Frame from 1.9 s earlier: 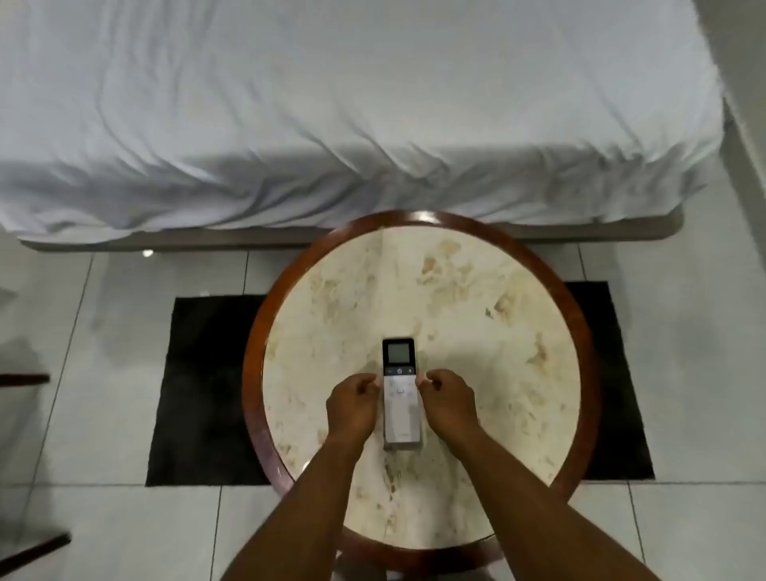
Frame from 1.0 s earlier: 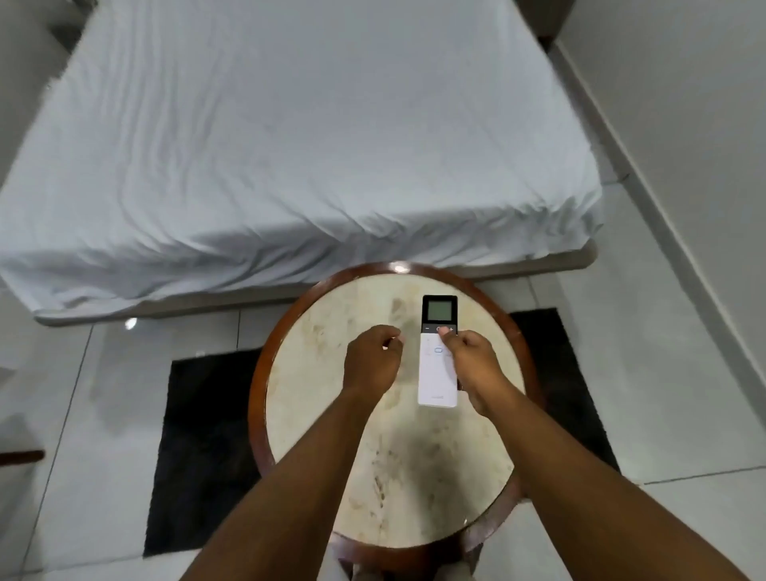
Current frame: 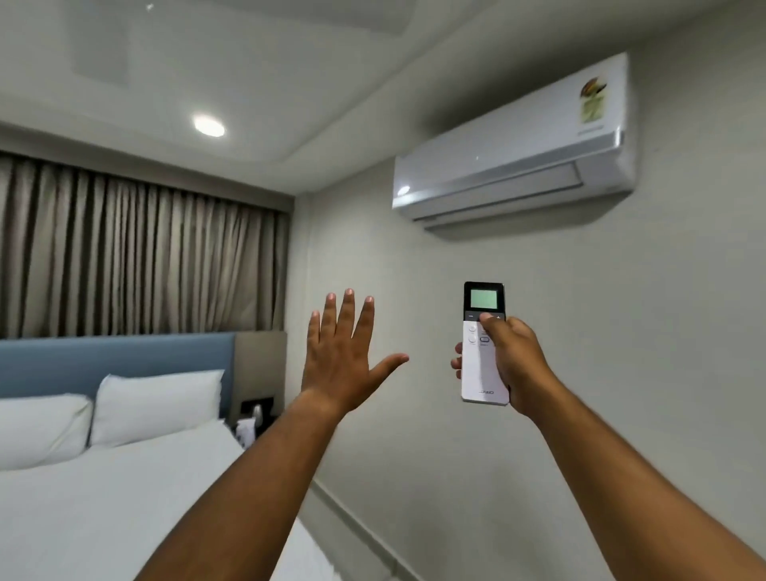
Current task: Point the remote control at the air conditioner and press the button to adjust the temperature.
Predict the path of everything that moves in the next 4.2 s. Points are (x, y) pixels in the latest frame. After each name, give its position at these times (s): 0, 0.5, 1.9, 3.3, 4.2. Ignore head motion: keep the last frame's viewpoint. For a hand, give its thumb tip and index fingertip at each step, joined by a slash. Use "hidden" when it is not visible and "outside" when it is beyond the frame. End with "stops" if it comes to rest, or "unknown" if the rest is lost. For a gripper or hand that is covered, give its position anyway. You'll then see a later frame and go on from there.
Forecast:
white and black air conditioner remote: (485, 343) (550, 250) (577, 232) (580, 242) (578, 242)
left hand: (404, 351)/(367, 291) (477, 243)/(432, 175) (498, 230)/(444, 165) (496, 244)/(444, 179) (491, 244)/(440, 179)
right hand: (484, 316)/(478, 327) (549, 220)/(543, 235) (578, 198)/(568, 211) (580, 226)/(569, 226) (575, 224)/(567, 223)

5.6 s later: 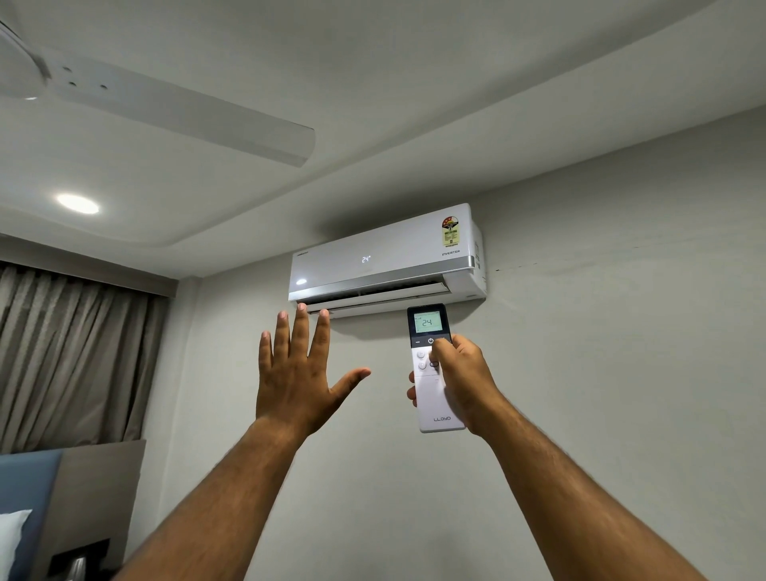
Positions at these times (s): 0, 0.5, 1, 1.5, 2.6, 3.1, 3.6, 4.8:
white and black air conditioner remote: (434, 368) (437, 369) (438, 369) (443, 373) (442, 372) (440, 376) (440, 380) (434, 387)
left hand: (363, 368)/(318, 310) (367, 367)/(321, 308) (368, 368)/(323, 307) (373, 368)/(326, 306) (372, 370)/(326, 306) (370, 375)/(326, 311) (370, 380)/(328, 318) (365, 385)/(324, 323)
right hand: (430, 351)/(427, 349) (434, 353)/(429, 352) (435, 353)/(430, 352) (439, 354)/(434, 355) (438, 353)/(433, 352) (437, 357)/(431, 357) (437, 361)/(431, 362) (430, 366)/(425, 366)

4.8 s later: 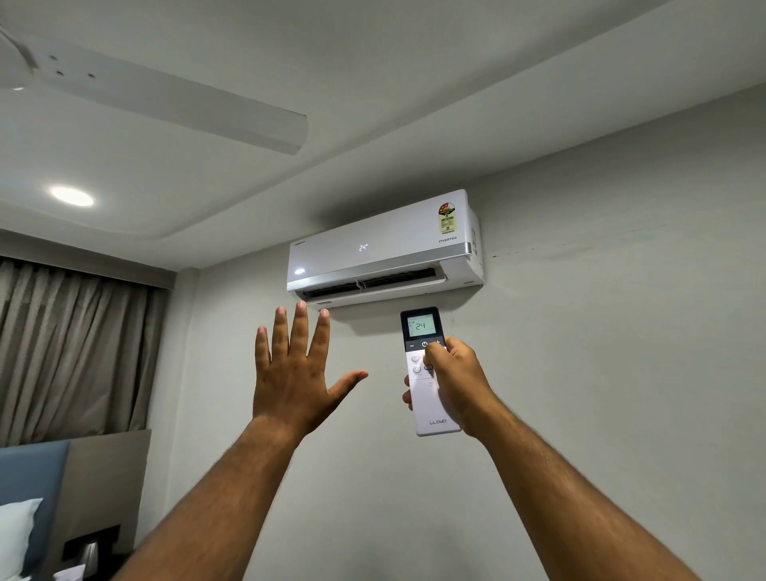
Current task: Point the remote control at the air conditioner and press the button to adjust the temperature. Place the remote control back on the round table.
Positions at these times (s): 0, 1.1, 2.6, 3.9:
white and black air conditioner remote: (429, 370) (429, 375) outside hidden
left hand: (360, 370)/(320, 311) (364, 368)/(319, 311) outside unknown
right hand: (424, 350)/(420, 351) (425, 357)/(421, 359) outside unknown

